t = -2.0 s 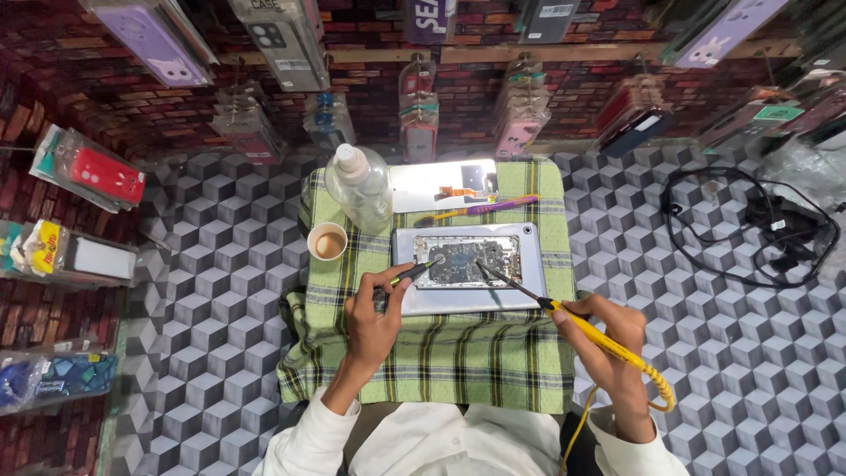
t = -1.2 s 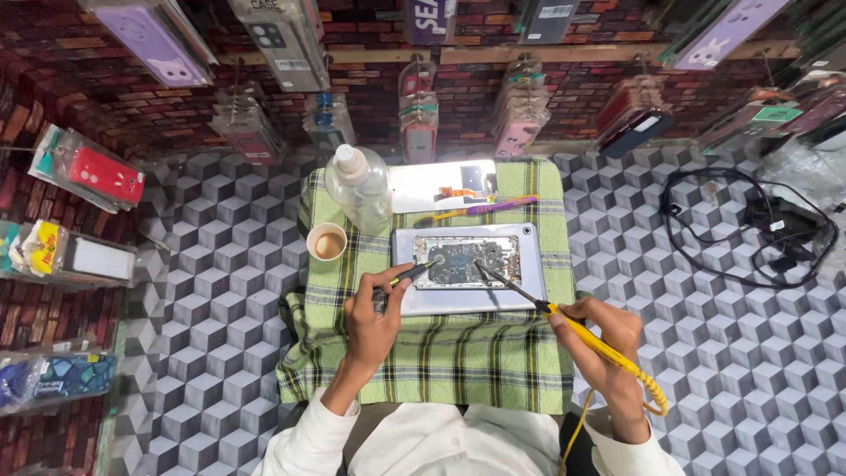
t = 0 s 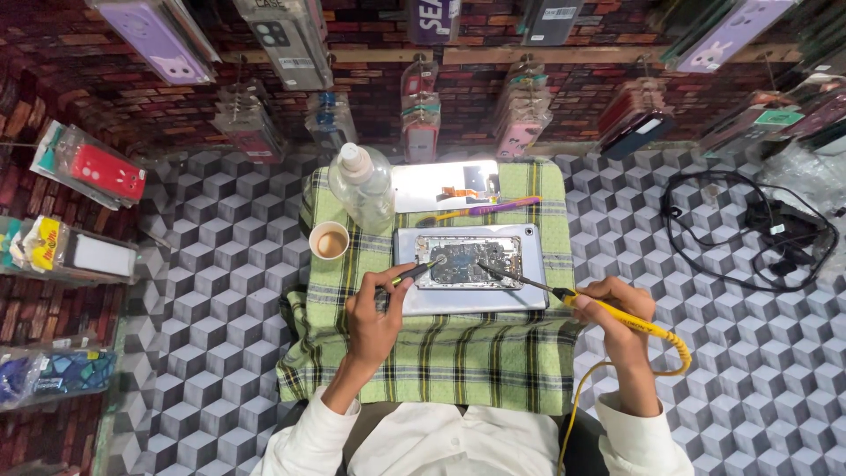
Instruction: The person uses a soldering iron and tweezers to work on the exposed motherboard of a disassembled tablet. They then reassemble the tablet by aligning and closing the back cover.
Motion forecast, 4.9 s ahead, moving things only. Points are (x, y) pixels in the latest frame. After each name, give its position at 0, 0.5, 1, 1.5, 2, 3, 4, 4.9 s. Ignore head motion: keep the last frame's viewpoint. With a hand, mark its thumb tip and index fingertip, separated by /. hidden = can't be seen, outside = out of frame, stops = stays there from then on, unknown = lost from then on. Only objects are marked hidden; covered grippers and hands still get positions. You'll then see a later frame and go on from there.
yellow soldering iron: (582, 300) (581, 300) (579, 294) (570, 295) (563, 293) (554, 284) stops
right hand: (583, 300)/(584, 302) (583, 300)/(586, 301) (581, 297)/(581, 293) (571, 297)/(558, 285) (566, 288)/(553, 283) (563, 273)/(548, 277) stops

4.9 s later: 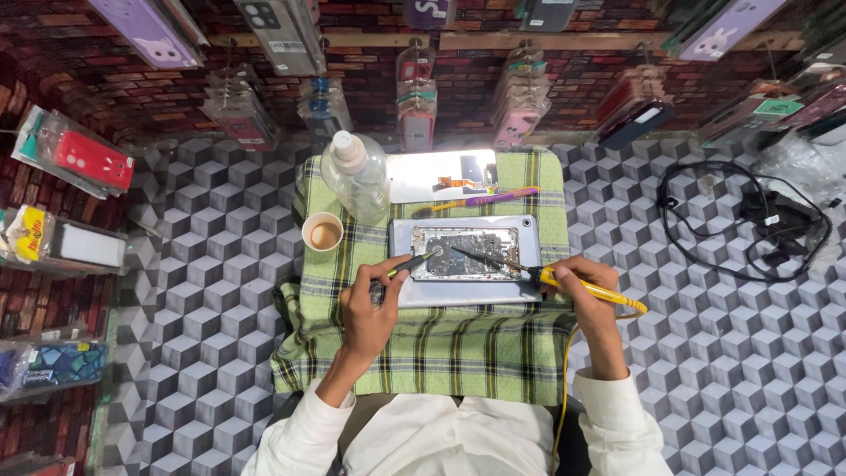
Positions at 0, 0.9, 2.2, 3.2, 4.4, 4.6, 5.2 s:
yellow soldering iron: (554, 279) (556, 278) (559, 278) (576, 234) (580, 224) stops
right hand: (560, 269)/(548, 272) (564, 269)/(551, 272) (564, 268)/(551, 271) (563, 230)/(577, 215) (578, 236)/(586, 216) (596, 234)/(596, 211) (609, 246)/(588, 225)

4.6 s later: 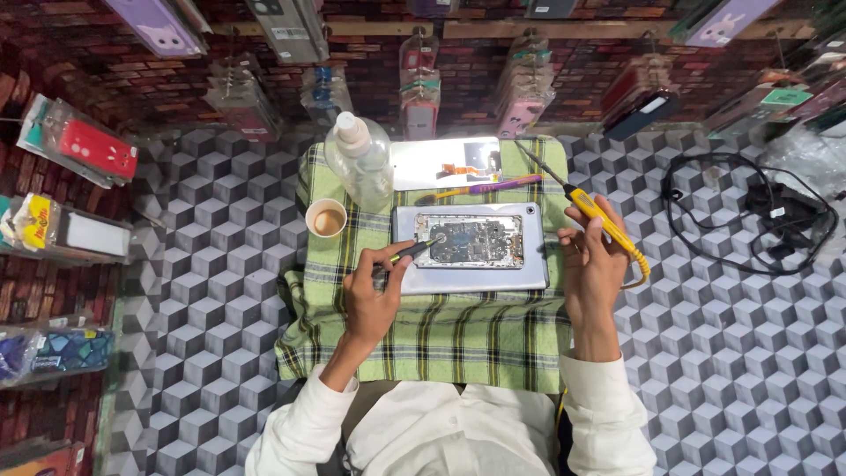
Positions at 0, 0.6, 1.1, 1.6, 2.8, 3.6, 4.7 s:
yellow soldering iron: (586, 206) (581, 211) (579, 212) (804, 249) hidden hidden hidden
opened phone with exposed motherboard: (469, 241) (469, 241) (469, 241) (469, 241) (467, 238) (517, 253) (638, 232)
right hand: (598, 219)/(599, 196) (612, 231)/(590, 210) (573, 263)/(582, 234) (589, 253)/(615, 214) (478, 273)/(494, 204) (529, 266)/(543, 226) (707, 283)/(673, 249)

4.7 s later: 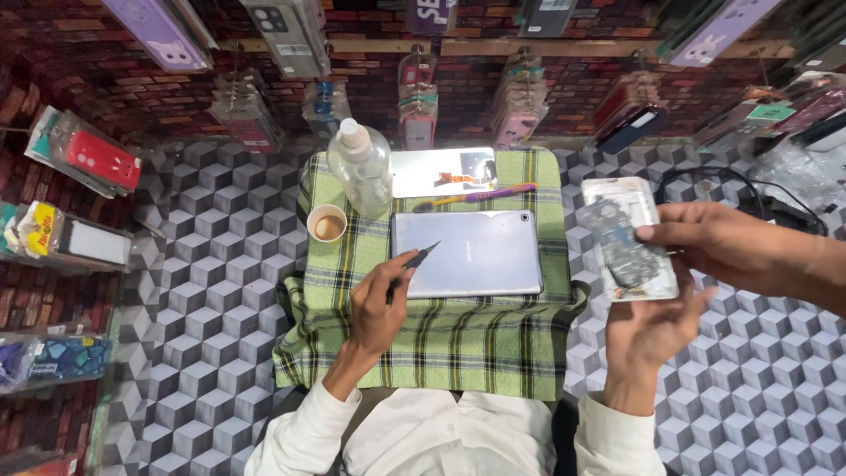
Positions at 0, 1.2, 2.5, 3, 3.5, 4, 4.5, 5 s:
black and green tweezers: (410, 264) (479, 292) (477, 150) (495, 152) (592, 184) (517, 262) (508, 205) (545, 220)
phone display panel with orange flex cable: (442, 172) (442, 172) (437, 170) (445, 169) (524, 152) (446, 263) (441, 278) (436, 278)
yellow and purple toothbrush: (477, 196) (477, 196) (477, 196) (477, 196) (477, 196) (477, 196) (474, 202) (499, 195)
left hand: (409, 272)/(402, 270) (460, 313)/(478, 306) (454, 296)/(456, 275) (452, 297)/(457, 276) (457, 297)/(458, 271) (448, 299)/(447, 279) (439, 292)/(447, 290) (434, 291)/(442, 286)
right hand: (696, 287)/(663, 255) (483, 308)/(477, 270) (451, 186)/(472, 160) (463, 176)/(492, 154) (544, 180)/(576, 179) (478, 269)/(504, 264) (486, 211)/(501, 201) (514, 214)/(528, 214)

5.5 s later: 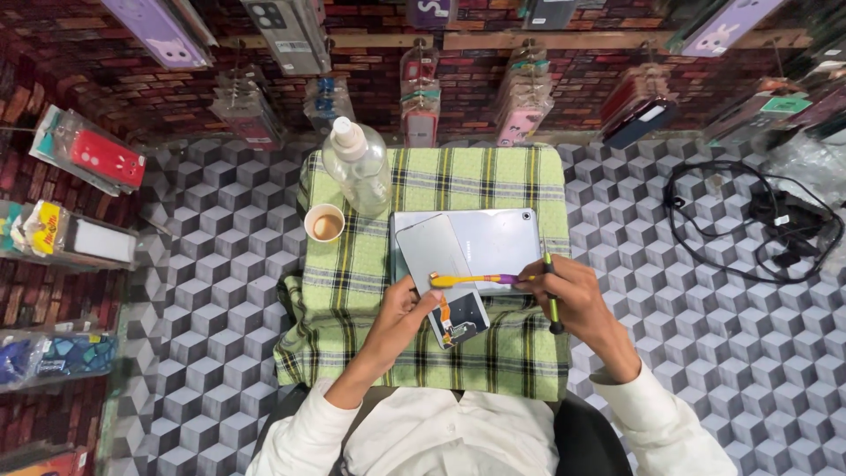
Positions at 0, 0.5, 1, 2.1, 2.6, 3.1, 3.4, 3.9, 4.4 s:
black and green tweezers: (551, 291) (554, 296) (569, 227) (539, 252) (518, 238) (508, 248) (507, 248) (503, 249) (535, 297)
phone display panel with orange flex cable: (443, 280) (443, 279) (434, 270) (451, 248) (454, 263) (447, 269) stops
yellow and purple toothbrush: (497, 279) (503, 281) (527, 211) (505, 191) stops
left hand: (439, 294)/(447, 286) (439, 290)/(448, 286) (438, 292)/(441, 277) (425, 282)/(382, 243) (445, 296)/(443, 279) (456, 291)/(457, 277) (452, 282)/(467, 267) (450, 270)/(469, 259) (456, 261)/(464, 246)
right hand: (535, 287)/(536, 284) (537, 295)/(544, 292) (545, 227)/(556, 228) (498, 255)/(525, 253) (485, 238)/(508, 238) (477, 245)/(489, 234) (478, 246)/(488, 235) (477, 246)/(486, 234) (514, 282)/(501, 279)

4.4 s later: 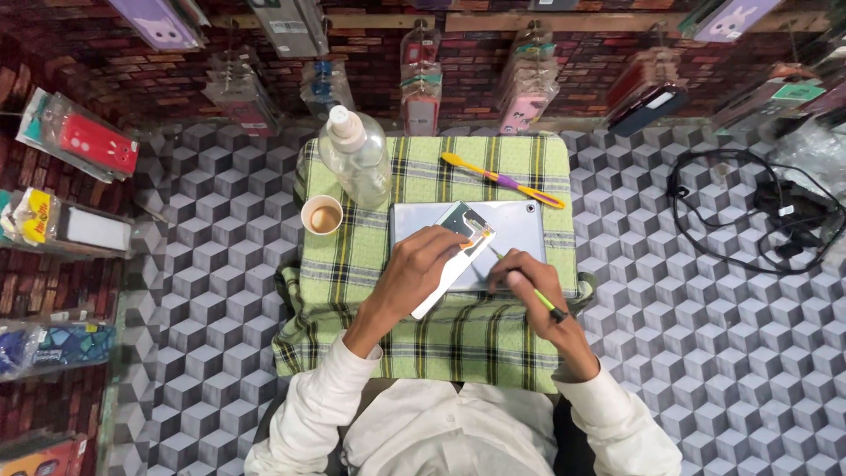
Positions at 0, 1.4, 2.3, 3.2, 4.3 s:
black and green tweezers: (534, 290) (477, 291) (479, 286) (504, 273) (535, 251)
phone display panel with orange flex cable: (442, 259) (438, 256) (448, 245) (439, 248) (475, 220)
left hand: (454, 253)/(462, 238) (447, 251)/(458, 236) (452, 273)/(436, 215) (453, 286)/(464, 216) (466, 218)/(403, 181)
right hand: (513, 274)/(500, 272) (470, 291)/(467, 281) (475, 288)/(472, 277) (486, 278)/(484, 268) (491, 237)/(526, 233)

